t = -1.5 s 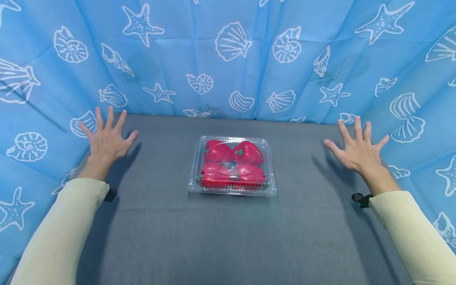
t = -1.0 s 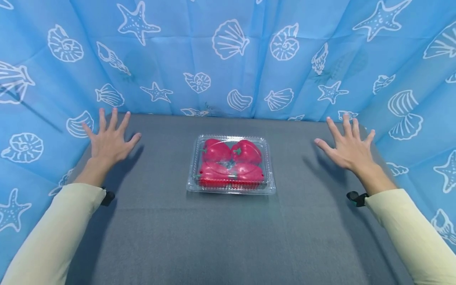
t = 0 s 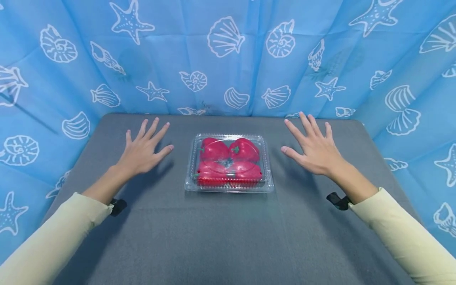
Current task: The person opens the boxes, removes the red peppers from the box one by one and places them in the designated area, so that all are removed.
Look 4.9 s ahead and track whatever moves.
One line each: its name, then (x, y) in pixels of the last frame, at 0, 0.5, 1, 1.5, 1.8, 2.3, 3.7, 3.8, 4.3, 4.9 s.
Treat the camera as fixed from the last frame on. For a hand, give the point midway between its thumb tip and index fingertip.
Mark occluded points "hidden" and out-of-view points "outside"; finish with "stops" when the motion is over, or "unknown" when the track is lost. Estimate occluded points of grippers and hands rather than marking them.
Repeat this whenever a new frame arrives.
left hand: (174, 135) (189, 146) (192, 155) (193, 164) (194, 166) (196, 168) (197, 169) (197, 169) (199, 169) (202, 169)

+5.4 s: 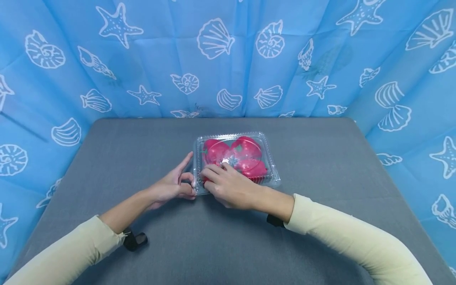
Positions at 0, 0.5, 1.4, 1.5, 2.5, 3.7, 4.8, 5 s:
right hand: (212, 194) (212, 193) (227, 183) (229, 182) (250, 177) (257, 175) stops

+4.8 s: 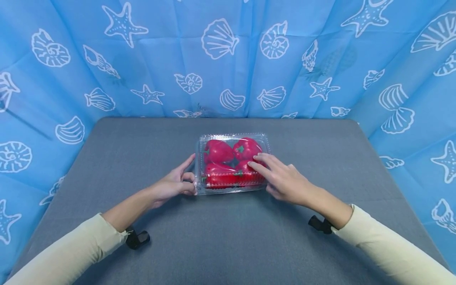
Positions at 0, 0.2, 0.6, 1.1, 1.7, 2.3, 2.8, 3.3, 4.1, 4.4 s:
clear plastic clamshell box: (234, 163) (233, 165) (233, 165) (234, 163) (234, 157) (234, 153) (234, 155) (233, 156) (234, 163) (234, 163)
left hand: (199, 169) (198, 170) (197, 171) (199, 175) (200, 176) (199, 177) (200, 178) (199, 179) (199, 182) (199, 183)
right hand: (261, 177) (263, 177) (261, 174) (269, 142) (279, 116) (272, 108) (269, 120) (269, 128) (269, 140) (270, 142)

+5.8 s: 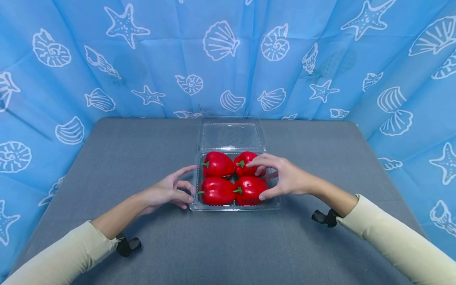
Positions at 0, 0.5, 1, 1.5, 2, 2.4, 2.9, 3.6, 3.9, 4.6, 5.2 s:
red bell pepper: (252, 190) (252, 190) (252, 190) (251, 190) (250, 190) (250, 190) (250, 190) (254, 186) (258, 181) (277, 143) (295, 132)
right hand: (258, 181) (255, 189) (255, 190) (254, 191) (252, 191) (252, 191) (251, 191) (255, 185) (261, 178) (284, 140) (302, 130)

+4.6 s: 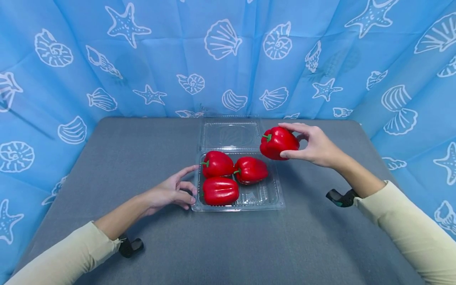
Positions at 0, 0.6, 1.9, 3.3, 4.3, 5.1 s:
red bell pepper: (279, 143) (297, 131) (305, 139) stops
red bell pepper: (251, 170) (251, 170) (251, 170) (251, 170) (249, 173) (260, 164)
right hand: (286, 140) (304, 129) (310, 135) (263, 158) (251, 173) (262, 162)

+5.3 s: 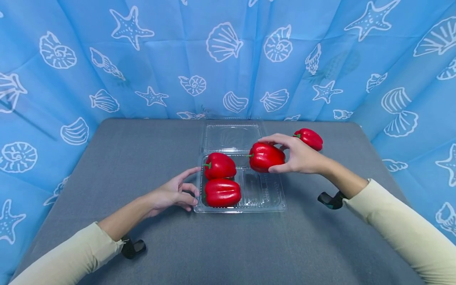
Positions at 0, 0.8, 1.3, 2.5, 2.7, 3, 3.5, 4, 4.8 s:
red bell pepper: (267, 157) (308, 124) (323, 125) (336, 139) (336, 142) stops
right hand: (269, 157) (314, 119) (329, 118) (344, 131) (343, 134) (342, 135) (342, 130) (330, 125) (269, 149)

